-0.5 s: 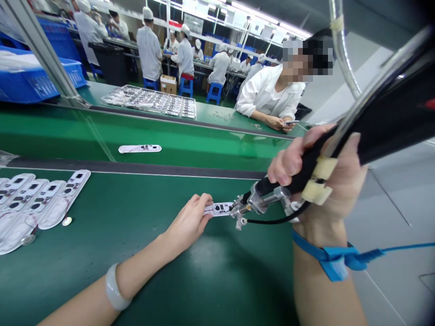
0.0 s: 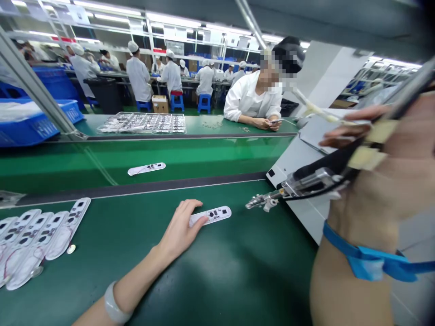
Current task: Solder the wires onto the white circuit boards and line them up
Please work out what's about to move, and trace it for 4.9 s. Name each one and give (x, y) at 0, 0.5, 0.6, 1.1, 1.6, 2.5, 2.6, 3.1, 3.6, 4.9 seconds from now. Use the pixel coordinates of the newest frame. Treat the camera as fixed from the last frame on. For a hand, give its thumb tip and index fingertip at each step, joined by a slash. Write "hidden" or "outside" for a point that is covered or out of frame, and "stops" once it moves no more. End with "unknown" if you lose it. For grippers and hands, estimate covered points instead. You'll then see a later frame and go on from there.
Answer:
black electric screwdriver: (329, 169) (349, 202) stops
white oblong circuit board: (210, 216) (214, 219) (214, 219) (214, 219) (214, 219) (200, 222) (200, 221) (200, 224) (197, 226) (192, 227)
white oblong circuit board: (147, 168) (160, 167) (163, 168) (132, 200) (103, 220) (83, 228) stops
left hand: (204, 215)/(203, 206) (156, 170)/(155, 166) (156, 171)/(157, 168) (127, 207)/(122, 207) (108, 219)/(94, 234) (205, 224)/(200, 223) (201, 225)/(201, 222) (201, 227)/(202, 225) (195, 217)/(201, 221) (190, 222)/(201, 231)

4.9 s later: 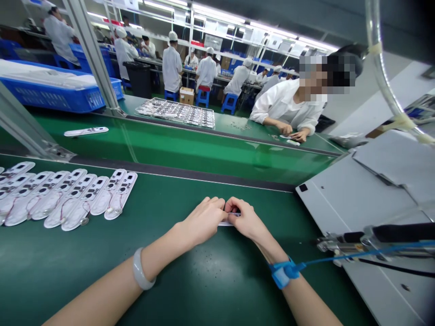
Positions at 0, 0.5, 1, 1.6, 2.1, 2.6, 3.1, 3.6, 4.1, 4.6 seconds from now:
white oblong circuit board: (225, 220) (223, 220) (222, 219) (222, 219) (224, 218) (224, 218) (225, 218) (225, 216) (234, 218) (230, 218)
left hand: (215, 215)/(224, 226) (218, 210)/(221, 217) (216, 217)/(224, 220) (216, 217)/(221, 221) (215, 217)/(221, 220) (217, 216)/(221, 219) (217, 218)/(220, 218) (217, 217)/(220, 219) (217, 217)/(227, 226) (196, 185)/(199, 182)

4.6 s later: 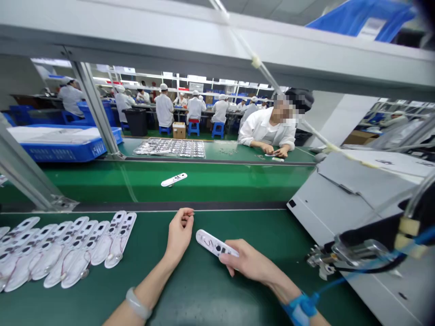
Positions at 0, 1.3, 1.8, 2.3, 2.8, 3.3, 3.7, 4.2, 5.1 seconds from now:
black electric screwdriver: (384, 238) (384, 238) (384, 238) outside (388, 194) (346, 182) (343, 179) (339, 180) hidden
white oblong circuit board: (217, 246) (262, 175) stops
white oblong circuit board: (174, 179) (204, 185) (238, 255) (243, 258) (237, 253) (238, 246) (241, 246) (243, 246) (237, 239)
left hand: (192, 216)/(194, 213) (195, 188)/(192, 185) (206, 243)/(211, 242) (220, 257)/(233, 255) (225, 258)/(241, 257) (224, 258)/(241, 256) (227, 259)/(241, 256) (227, 259)/(243, 257) (225, 252)/(236, 249)
right hand: (219, 250)/(227, 256) (217, 222)/(212, 222) unknown

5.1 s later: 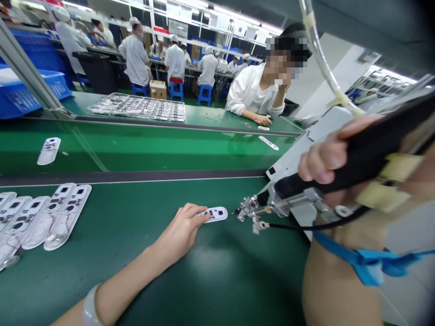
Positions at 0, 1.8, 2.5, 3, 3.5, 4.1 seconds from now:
black electric screwdriver: hidden (347, 160) (307, 154) (339, 162) (323, 162) (306, 161)
white oblong circuit board: (207, 216) (209, 220) (201, 220) (196, 225) (183, 224) (184, 224)
left hand: (201, 220)/(212, 217) (212, 222)/(220, 222) (211, 222)/(220, 222) (210, 223)/(219, 221) (205, 223)/(213, 216) (206, 222)/(213, 213)

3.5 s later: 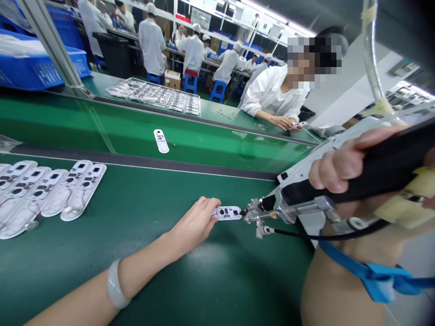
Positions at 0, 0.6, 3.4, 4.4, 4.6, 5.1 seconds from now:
black electric screwdriver: (367, 170) (349, 168) (387, 225) stops
white oblong circuit board: (222, 213) (221, 213) (292, 247) (213, 217) stops
white oblong circuit board: (161, 140) (161, 140) (152, 182) (116, 208) stops
left hand: (213, 217)/(222, 212) (214, 217)/(222, 209) (147, 186)/(159, 173) (205, 208)/(208, 215) (203, 209)/(208, 214) (204, 211)/(204, 221)

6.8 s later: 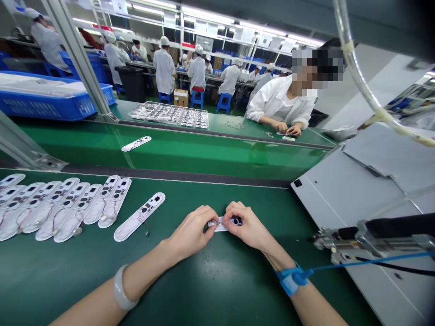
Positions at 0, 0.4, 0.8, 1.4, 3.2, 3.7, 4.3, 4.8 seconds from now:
white oblong circuit board: (222, 224) (219, 223) (220, 224) (220, 224) (221, 204) (278, 140) stops
white oblong circuit board: (137, 143) (137, 143) (137, 143) (137, 143) (137, 143) (214, 148) (226, 149) (231, 223)
left hand: (212, 225)/(219, 227) (215, 223)/(218, 224) (215, 222)/(218, 224) (214, 222)/(217, 225) (189, 185)/(191, 184) (200, 161)/(201, 157) (210, 157)/(208, 156) (196, 227)/(207, 215)
right hand: (223, 221)/(225, 227) (224, 222)/(225, 227) (224, 222)/(226, 227) (224, 222)/(225, 226) (222, 211)/(221, 206) unknown

